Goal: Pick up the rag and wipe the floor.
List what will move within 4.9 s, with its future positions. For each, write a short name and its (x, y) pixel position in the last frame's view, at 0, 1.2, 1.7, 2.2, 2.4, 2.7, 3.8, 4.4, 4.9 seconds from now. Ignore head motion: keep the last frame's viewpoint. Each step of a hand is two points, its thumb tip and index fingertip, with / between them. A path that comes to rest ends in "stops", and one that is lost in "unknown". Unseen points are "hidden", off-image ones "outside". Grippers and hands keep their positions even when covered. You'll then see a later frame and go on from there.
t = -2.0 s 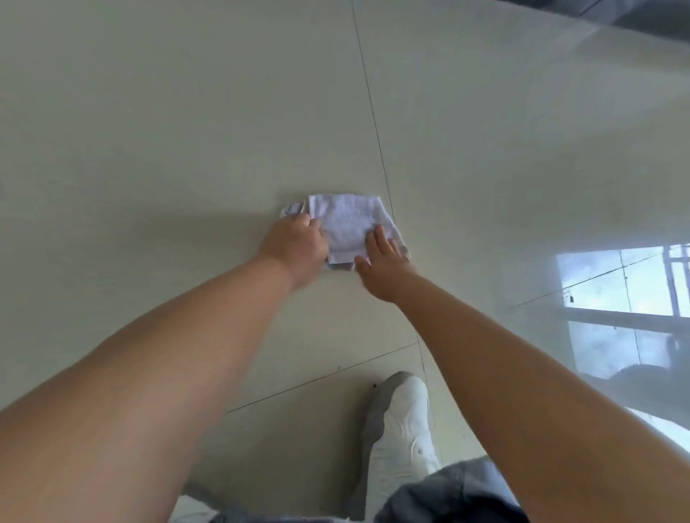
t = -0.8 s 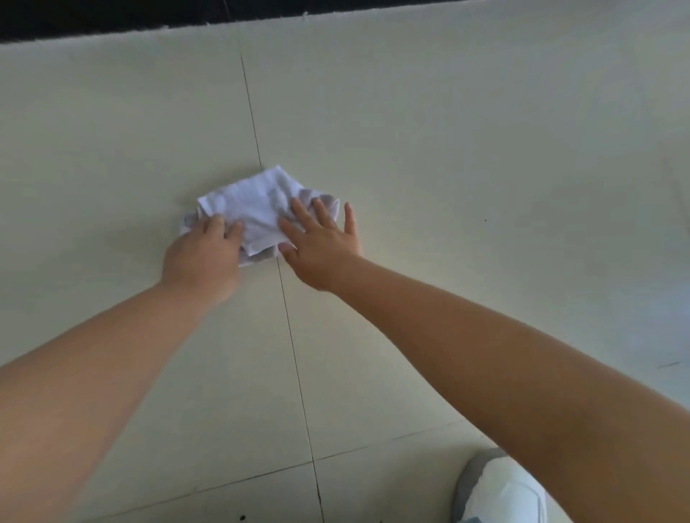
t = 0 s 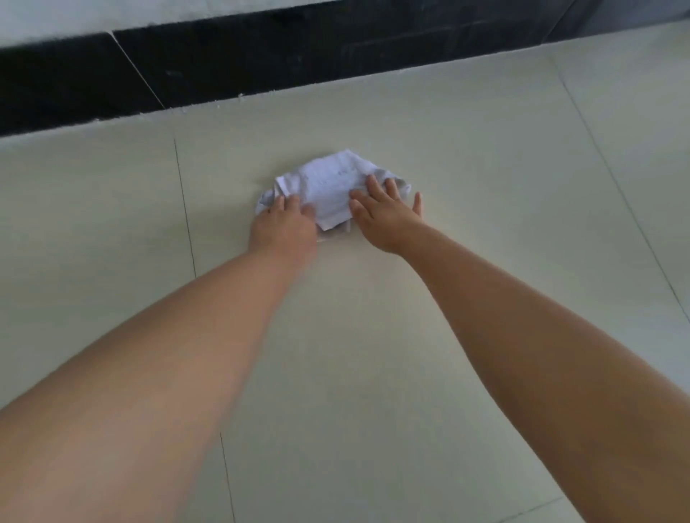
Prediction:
pale lavender rag: (332, 191) (233, 191) (276, 326) (460, 284) (379, 255) (327, 356) (401, 341) (403, 352) (501, 350)
left hand: (304, 225)/(306, 201) (195, 235)/(203, 215) (233, 384)/(246, 343) (427, 308)/(428, 279) (345, 289)/(341, 269) (278, 408)/(268, 418) (367, 359)/(362, 327) (373, 354)/(370, 331) (462, 345)/(456, 325)
right hand: (354, 201)/(350, 187) (256, 201)/(257, 179) (310, 335)/(300, 309) (485, 305)/(485, 278) (403, 269)/(400, 247) (357, 392)/(354, 349) (439, 405)/(427, 358) (434, 428)/(423, 403) (559, 391)/(593, 416)

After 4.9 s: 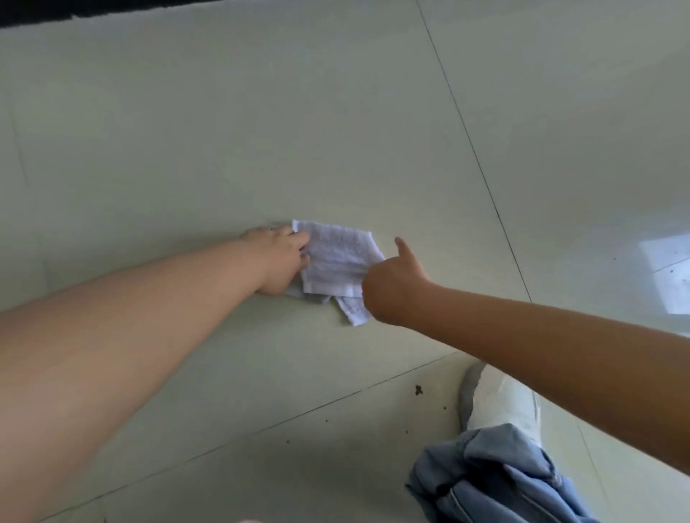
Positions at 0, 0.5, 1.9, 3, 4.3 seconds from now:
pale lavender rag: (332, 264) (378, 154) (283, 148) (307, 194) (486, 255)
left hand: (296, 262)/(305, 248) (354, 177)/(351, 159) (272, 209)/(250, 211) (299, 249)/(290, 213) (460, 263)/(454, 263)
right hand: (379, 295)/(394, 310) (409, 173)/(409, 150) (317, 153)/(306, 139) (347, 203)/(336, 180) (507, 294)/(502, 258)

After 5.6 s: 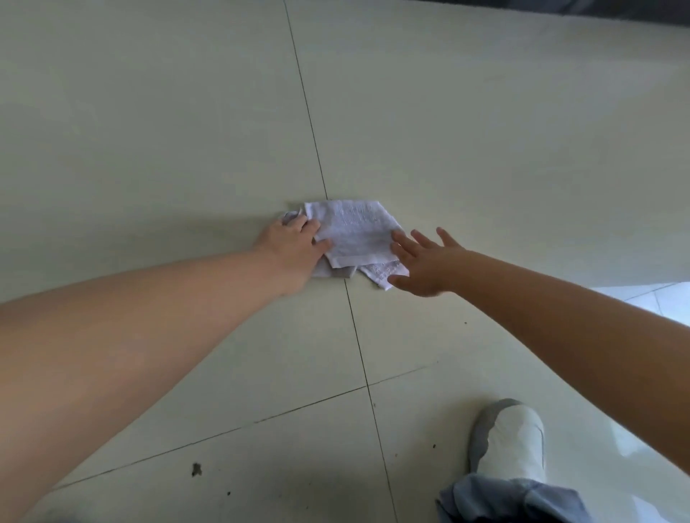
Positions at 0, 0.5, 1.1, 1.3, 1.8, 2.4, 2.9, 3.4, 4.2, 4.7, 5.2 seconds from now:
pale lavender rag: (350, 237) (322, 173) (311, 280) (398, 270) (437, 286) (467, 226) (384, 191) (475, 160) (444, 202) (395, 131) (402, 234)
left hand: (307, 259)/(334, 227) (290, 207)/(289, 193) (307, 318)/(297, 308) (382, 314)/(373, 287) (414, 308)/(405, 299) (454, 258)/(449, 223) (356, 241)/(337, 216) (457, 177)/(455, 154) (426, 231)/(418, 205) (370, 169)/(373, 139) (381, 273)/(376, 244)
right hand: (390, 276)/(391, 240) (360, 189)/(349, 159) (358, 285)/(353, 288) (444, 290)/(441, 297) (475, 318)/(464, 317) (497, 243)/(490, 226) (416, 219)/(409, 212) (502, 169)/(497, 160) (476, 220)/(464, 219) (422, 137)/(413, 123) (436, 241)/(421, 224)

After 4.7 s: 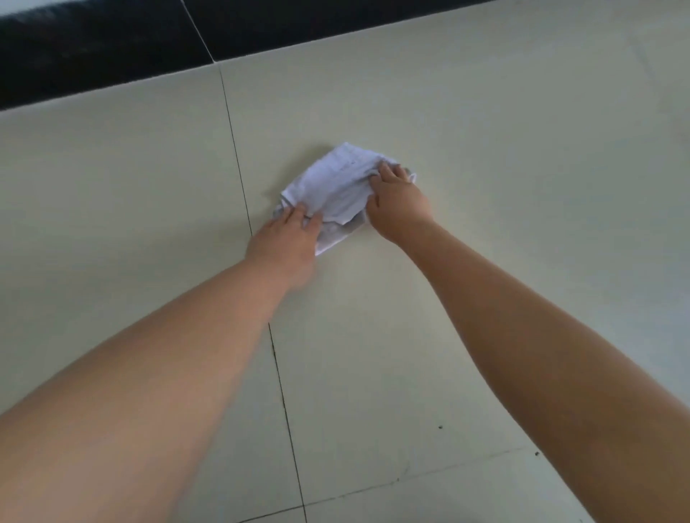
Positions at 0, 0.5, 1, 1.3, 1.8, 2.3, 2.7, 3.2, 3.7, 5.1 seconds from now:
pale lavender rag: (340, 191) (343, 320) (476, 238) (409, 242) (418, 277) (485, 298) (655, 234) (573, 221) (574, 112) (503, 124)
left hand: (308, 243)/(316, 204) (306, 378)/(316, 332) (442, 267)/(439, 238) (369, 260)/(374, 233) (370, 279)/(384, 256) (445, 297)/(445, 286) (626, 249)/(616, 227) (528, 261)/(489, 257) (553, 132)/(539, 112) (471, 154)/(458, 142)
right hand: (374, 193)/(369, 173) (385, 329)/(378, 299) (511, 262)/(513, 232) (441, 288)/(441, 248) (462, 345)/(454, 298) (519, 338)/(503, 306) (682, 257)/(674, 237) (619, 238)/(584, 213) (587, 123)/(586, 105) (524, 134)/(519, 110)

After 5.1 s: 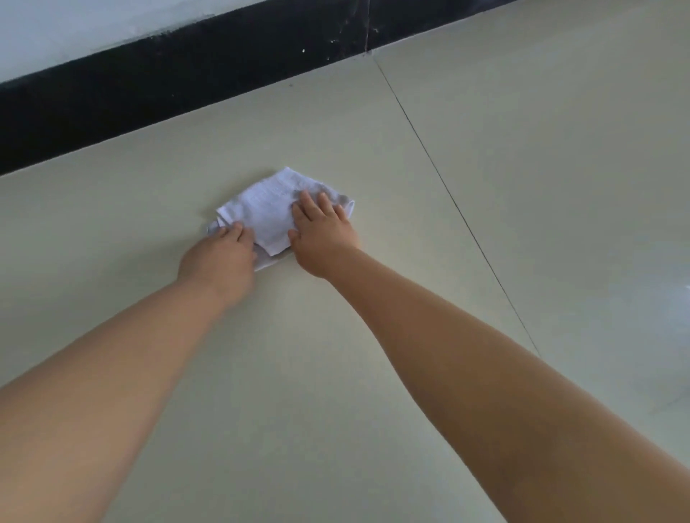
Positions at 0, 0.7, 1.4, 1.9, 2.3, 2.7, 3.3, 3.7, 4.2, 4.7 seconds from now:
pale lavender rag: (276, 212) (527, 356) (389, 221) (367, 288) (353, 328) outside hidden hidden hidden hidden
left hand: (244, 250)/(240, 233) (479, 377)/(476, 349) (370, 223)/(344, 228) (354, 303)/(333, 296) (310, 330)/(310, 314) outside unknown
right hand: (291, 224)/(295, 195) (548, 387)/(543, 368) (415, 257)/(409, 244) (410, 286)/(399, 270) (393, 326)/(385, 321) outside unknown

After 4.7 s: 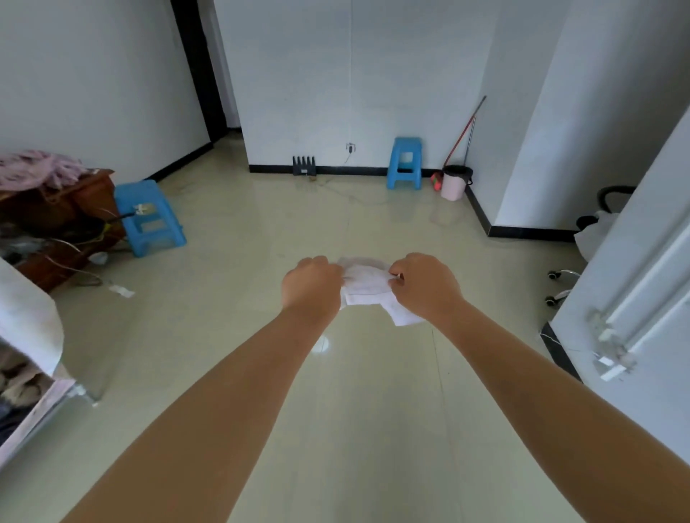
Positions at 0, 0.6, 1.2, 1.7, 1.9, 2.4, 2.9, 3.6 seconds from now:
pale lavender rag: (368, 287) (368, 176) (399, 133) (407, 112) (410, 109) (413, 100) (410, 102) (408, 124)
left hand: (329, 276)/(333, 270) (351, 165)/(351, 169) (388, 127)/(387, 130) (398, 106)/(397, 109) (403, 104)/(402, 106) (406, 95)/(406, 97) (404, 98)/(404, 100) (401, 122)/(401, 125)
right hand: (397, 270)/(393, 275) (381, 166)/(381, 172) (408, 127)/(408, 132) (412, 107)/(412, 112) (415, 104)/(415, 108) (417, 98)/(417, 102) (414, 100)/(413, 103) (412, 123)/(411, 126)

